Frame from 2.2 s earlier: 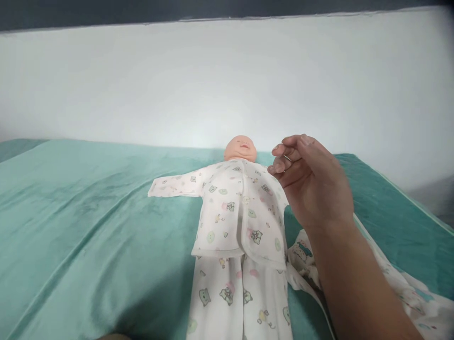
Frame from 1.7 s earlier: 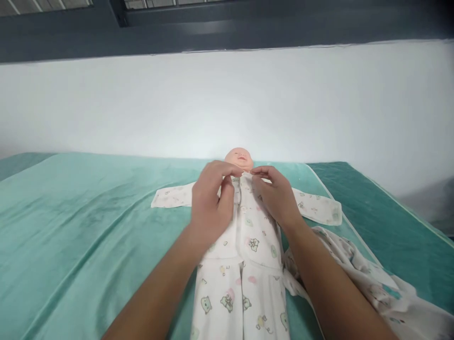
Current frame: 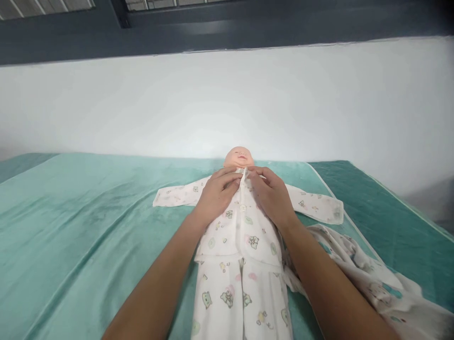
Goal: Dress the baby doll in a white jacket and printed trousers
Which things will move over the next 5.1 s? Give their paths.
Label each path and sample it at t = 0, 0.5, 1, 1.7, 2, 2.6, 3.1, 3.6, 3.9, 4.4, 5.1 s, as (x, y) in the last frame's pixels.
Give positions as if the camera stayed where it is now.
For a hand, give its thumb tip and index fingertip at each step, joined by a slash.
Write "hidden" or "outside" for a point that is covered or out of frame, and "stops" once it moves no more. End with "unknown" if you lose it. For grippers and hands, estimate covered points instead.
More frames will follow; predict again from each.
white baby jacket: (240, 214) (239, 220) (238, 218) (239, 220) (239, 221) (240, 220) (239, 224) (239, 224) (239, 225) (245, 223) (250, 227)
left hand: (239, 180)/(248, 177) (235, 195)/(244, 188) (236, 194)/(245, 186) (235, 195)/(247, 187) (234, 196)/(249, 191) (233, 198)/(245, 197) (242, 215)/(247, 210) (242, 217)/(247, 211) (245, 215)/(245, 214) (243, 213)/(247, 216) (246, 217)/(253, 215)
right hand: (252, 175)/(248, 177) (255, 197)/(246, 193) (255, 196)/(246, 192) (251, 201)/(245, 195) (250, 202)/(246, 183) (252, 202)/(252, 193) (256, 203)/(252, 220) (253, 202)/(251, 222) (251, 201)/(250, 219) (273, 195)/(266, 203) (291, 214)/(295, 205)

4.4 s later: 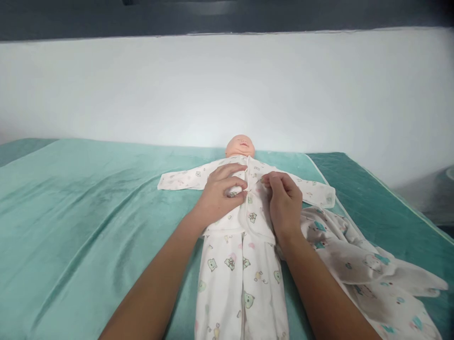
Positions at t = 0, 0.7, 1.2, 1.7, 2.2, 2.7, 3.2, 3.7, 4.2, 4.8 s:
baby doll: (240, 147) (240, 147) (240, 147) (240, 147) (240, 147) (240, 147) (240, 147) (240, 147) (238, 151) (256, 145)
white baby jacket: (245, 199) (251, 201) (242, 196) (275, 195) (278, 209) (276, 208) (199, 202) (198, 202) (197, 202) (205, 201)
left hand: (243, 193)/(247, 195) (246, 196)/(252, 195) (233, 182)/(232, 179) (201, 172)/(200, 174) (211, 171)/(213, 165) (212, 172)/(216, 165) (195, 171)/(203, 164) (194, 172)/(197, 170) (193, 172)/(196, 169) (184, 179)/(190, 174)
right hand: (271, 176)/(264, 185) (287, 195)/(290, 188) (248, 171)/(254, 178) (292, 176)/(291, 170) (267, 172)/(260, 165) (269, 165)/(259, 159) (253, 167)/(247, 161) (204, 174)/(203, 172) (204, 182)/(202, 178) (219, 168)/(215, 164)

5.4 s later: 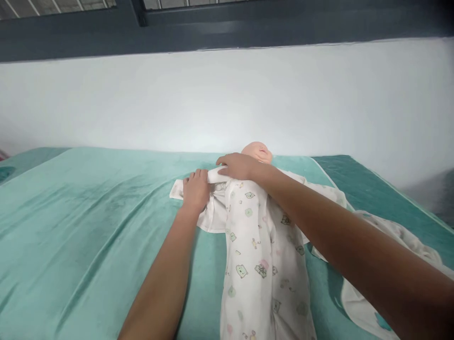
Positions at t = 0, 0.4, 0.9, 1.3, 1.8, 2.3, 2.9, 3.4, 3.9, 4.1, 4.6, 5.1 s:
baby doll: (256, 156) (254, 154) (254, 154) (252, 156) (247, 153) (242, 148) (239, 147) (248, 149) (257, 147) (271, 223) stops
white baby jacket: (214, 208) (213, 207) (300, 209) (298, 206) (297, 207) (293, 204) (293, 205) (297, 205) stops
printed baby trousers: (264, 258) (264, 258) (264, 258) (264, 258) (264, 258) (264, 258) (264, 258) (264, 258) (264, 258) (254, 242) (261, 267) (264, 266)
left hand: (207, 182)/(207, 177) (204, 184)/(204, 177) (268, 175)/(276, 173) (290, 183)/(288, 183) (288, 185)/(287, 185) (280, 174)/(282, 174) (271, 172)/(276, 171) (283, 178)/(285, 172) (231, 167)/(233, 165) (231, 168)/(231, 167) (246, 178)/(239, 180) (250, 181)/(238, 177)
right hand: (222, 172)/(218, 166) (285, 184)/(283, 171) (298, 179)/(297, 172) (296, 178)/(291, 177) (297, 178)/(293, 176) (308, 180)/(302, 175) (310, 177)/(313, 172) (320, 175)/(320, 169) unknown

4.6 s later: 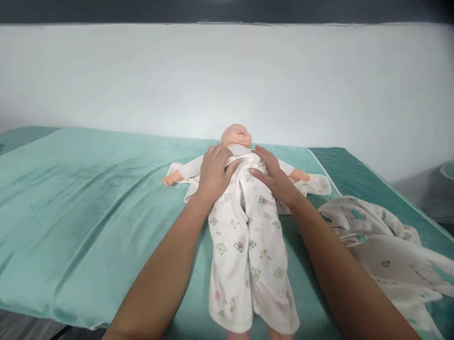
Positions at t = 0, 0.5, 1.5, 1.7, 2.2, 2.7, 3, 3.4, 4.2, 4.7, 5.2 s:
printed baby trousers: (248, 241) (250, 240) (251, 254) (252, 260) (252, 247) (251, 254) (252, 254) (255, 264) (255, 263) (249, 270) outside
left hand: (240, 160)/(233, 163) (243, 163)/(232, 160) (222, 189)/(217, 206) (219, 207)/(215, 220) (233, 209)/(221, 191) (231, 207)/(221, 204) (231, 206)/(222, 205) (239, 269)/(226, 248) (251, 302)/(234, 237) (242, 296)/(234, 243) outside
right hand: (249, 171)/(250, 153) (246, 172)/(255, 172) (266, 199)/(276, 202) (269, 198)/(277, 203) (269, 193)/(269, 194) (269, 227)/(276, 231) (255, 236)/(273, 230) (266, 227)/(273, 230) outside/(275, 286) (261, 293)/(268, 275) outside

